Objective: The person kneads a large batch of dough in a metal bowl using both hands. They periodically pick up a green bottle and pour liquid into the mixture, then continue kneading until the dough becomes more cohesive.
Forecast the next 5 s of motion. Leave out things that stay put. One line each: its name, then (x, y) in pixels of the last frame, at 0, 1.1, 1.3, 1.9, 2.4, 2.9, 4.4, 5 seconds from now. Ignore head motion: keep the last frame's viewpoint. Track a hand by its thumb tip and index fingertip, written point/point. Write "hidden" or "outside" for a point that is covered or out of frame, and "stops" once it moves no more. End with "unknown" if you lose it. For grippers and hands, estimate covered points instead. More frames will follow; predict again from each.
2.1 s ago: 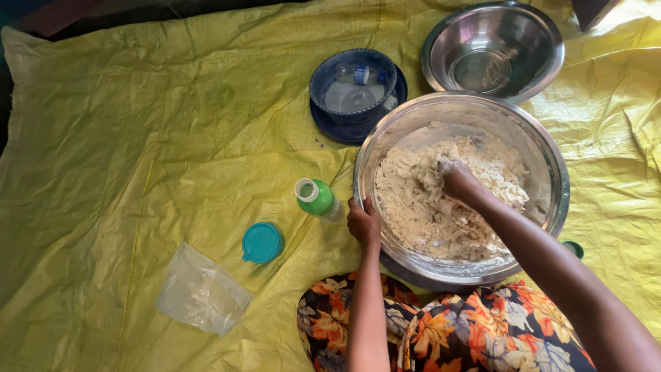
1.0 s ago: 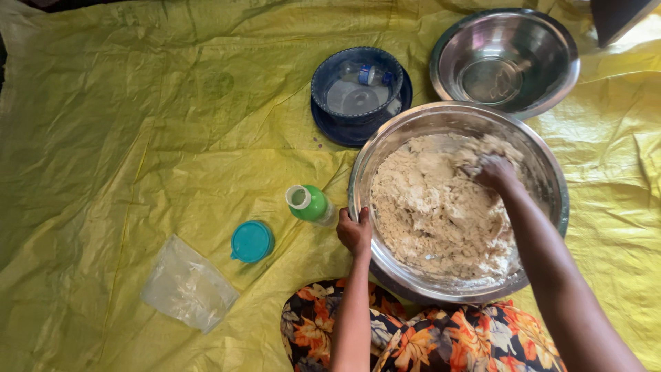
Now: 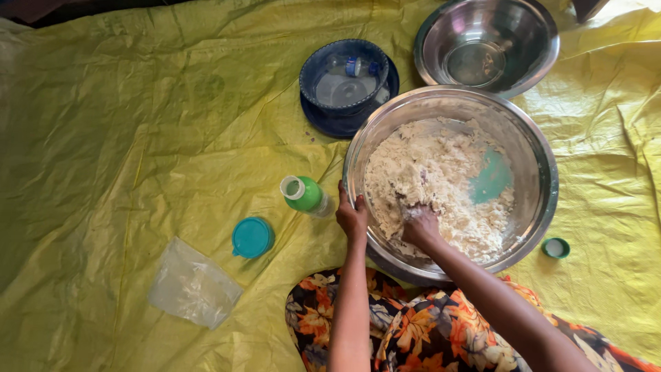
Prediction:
crumbly beige dough: (434, 191) (427, 186) (429, 186) (437, 183) (430, 181) (425, 184) (434, 165) (431, 165)
right hand: (408, 227)/(411, 198) (438, 162)/(444, 163) (438, 169)/(442, 171) (474, 192)/(476, 169) (459, 186)/(469, 207) (445, 150)/(462, 137) (420, 172)/(424, 157) (422, 167)/(428, 160)

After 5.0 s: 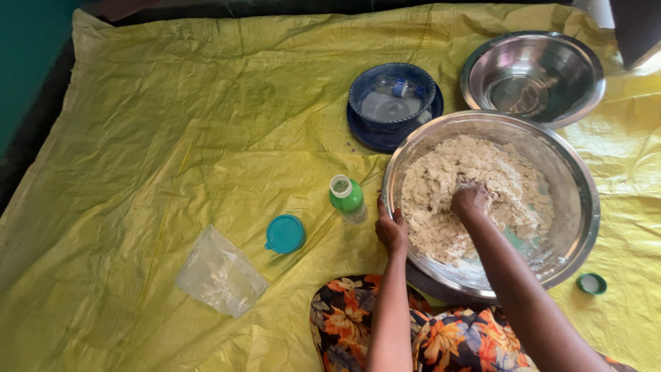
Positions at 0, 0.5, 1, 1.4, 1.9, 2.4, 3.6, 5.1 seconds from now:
green and white plastic bottle: (348, 198) (348, 198) (348, 198) (348, 198) (348, 198) (345, 195) (424, 199) (441, 193)
crumbly beige dough: (470, 194) (472, 203) (469, 202) (468, 207) (468, 208) (467, 205) (474, 210) (474, 210)
left hand: (397, 211)/(378, 196) (397, 209)/(378, 196) (395, 213)/(375, 198) (395, 217)/(372, 204) (377, 219)/(343, 220) (367, 193)/(318, 184) (430, 214)/(438, 171) (446, 189)/(475, 171)
right hand: (456, 199)/(462, 193) (494, 242)/(480, 226) (500, 211)/(504, 203) (502, 212)/(509, 219) (489, 201)/(483, 203) (502, 198)/(502, 199) (508, 193)/(503, 185) (506, 179)/(498, 179)

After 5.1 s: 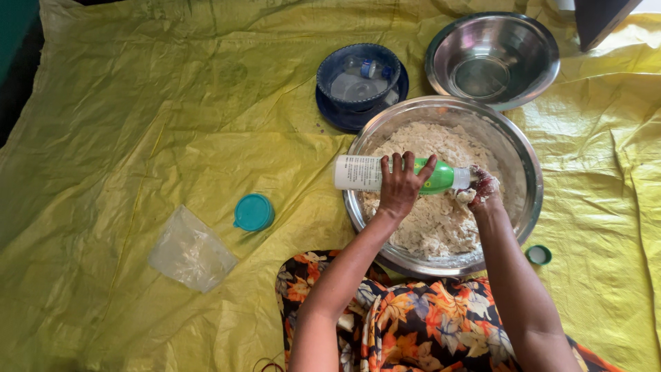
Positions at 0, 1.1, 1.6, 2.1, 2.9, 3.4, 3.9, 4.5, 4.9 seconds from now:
green and white plastic bottle: (401, 175) (339, 186) (390, 189) (408, 191) (306, 182) (313, 184) (313, 176) stops
left hand: (411, 172)/(435, 153) (356, 189)/(341, 154) (395, 201)/(406, 160) (413, 196)/(441, 168) (324, 189)/(288, 172) (332, 181)/(294, 172) (350, 190)/(303, 193) (362, 198)/(344, 193) (367, 198)/(346, 192)
right hand: (475, 162)/(468, 163) (467, 222)/(465, 229) (467, 175)/(463, 177) (487, 171)/(476, 173) (394, 146)/(391, 156) (463, 239)/(459, 243) (470, 201)/(471, 198) (483, 192)/(489, 194) (478, 188)/(477, 184)

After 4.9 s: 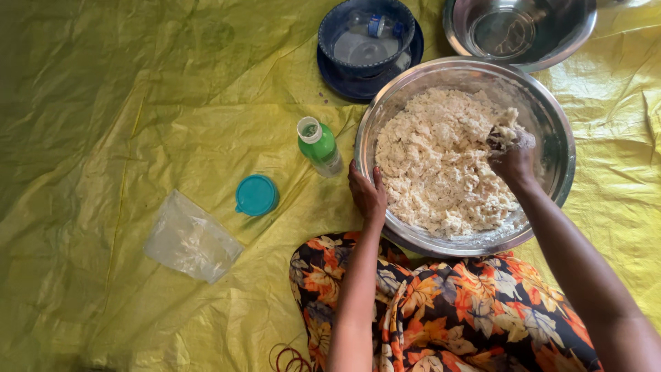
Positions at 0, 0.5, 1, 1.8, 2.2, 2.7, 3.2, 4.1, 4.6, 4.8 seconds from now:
left hand: (377, 167)/(352, 161) (377, 166)/(351, 161) (375, 166)/(351, 161) (362, 170)/(349, 158) (364, 172)/(351, 162) (366, 167)/(354, 157) (366, 173)/(352, 165) stops
right hand: (493, 147)/(492, 143) (493, 159)/(497, 160) (505, 137)/(506, 146) (468, 108)/(471, 100) (431, 123)/(434, 114) (434, 165)/(432, 141) (454, 201)/(439, 197) (454, 185)/(452, 184) (465, 183)/(447, 173) (484, 168)/(458, 163)

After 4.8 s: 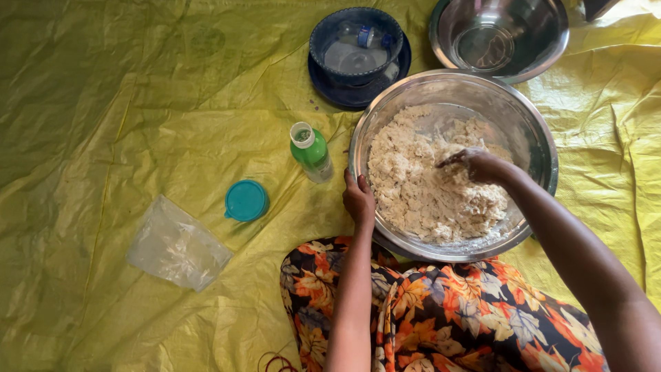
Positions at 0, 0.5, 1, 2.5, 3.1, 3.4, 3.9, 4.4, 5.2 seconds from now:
crumbly beige dough: (437, 176) (437, 177) (433, 179) (430, 179) (437, 177) (436, 176) (444, 165) stops
left hand: (361, 175)/(347, 168) (360, 174)/(345, 168) (359, 176)/(345, 170) (366, 173)/(344, 155) (366, 176)/(345, 159) (365, 176)/(345, 159) (371, 173)/(351, 157) (369, 175)/(348, 158) (368, 164)/(358, 157)
right hand: (471, 171)/(446, 165) (474, 166)/(471, 172) (454, 147)/(453, 143) (444, 186)/(449, 177) (479, 140)/(486, 136) (488, 137)/(489, 140) (463, 182)/(479, 174) (496, 154)/(488, 148) (451, 133)/(451, 101)

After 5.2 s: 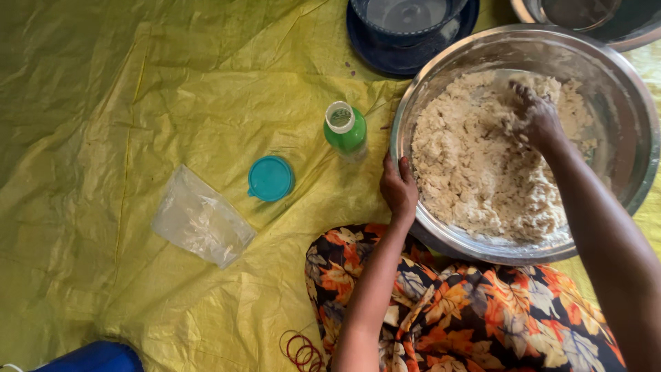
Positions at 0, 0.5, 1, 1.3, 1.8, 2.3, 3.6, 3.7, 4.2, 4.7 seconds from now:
crumbly beige dough: (493, 157) (508, 157) (507, 160) (505, 162) (500, 158) (500, 150) (501, 162) (502, 164) (502, 163) (493, 172)
left hand: (403, 157)/(392, 148) (399, 158)/(390, 148) (395, 159)/(400, 162) (412, 163)/(401, 158) (409, 169)/(395, 157) (409, 170)/(398, 166) (409, 170)/(393, 168) (409, 169)/(392, 166) (410, 167)/(390, 165) (402, 164)/(384, 150)
right hand: (504, 120)/(509, 82) (429, 118)/(429, 112) (426, 173)/(419, 158) (469, 204)/(458, 179) (495, 151)/(498, 140) (527, 142)/(524, 140) (535, 153)/(532, 152) (539, 156)/(532, 158) (523, 150)/(534, 147) (518, 145)/(519, 122)

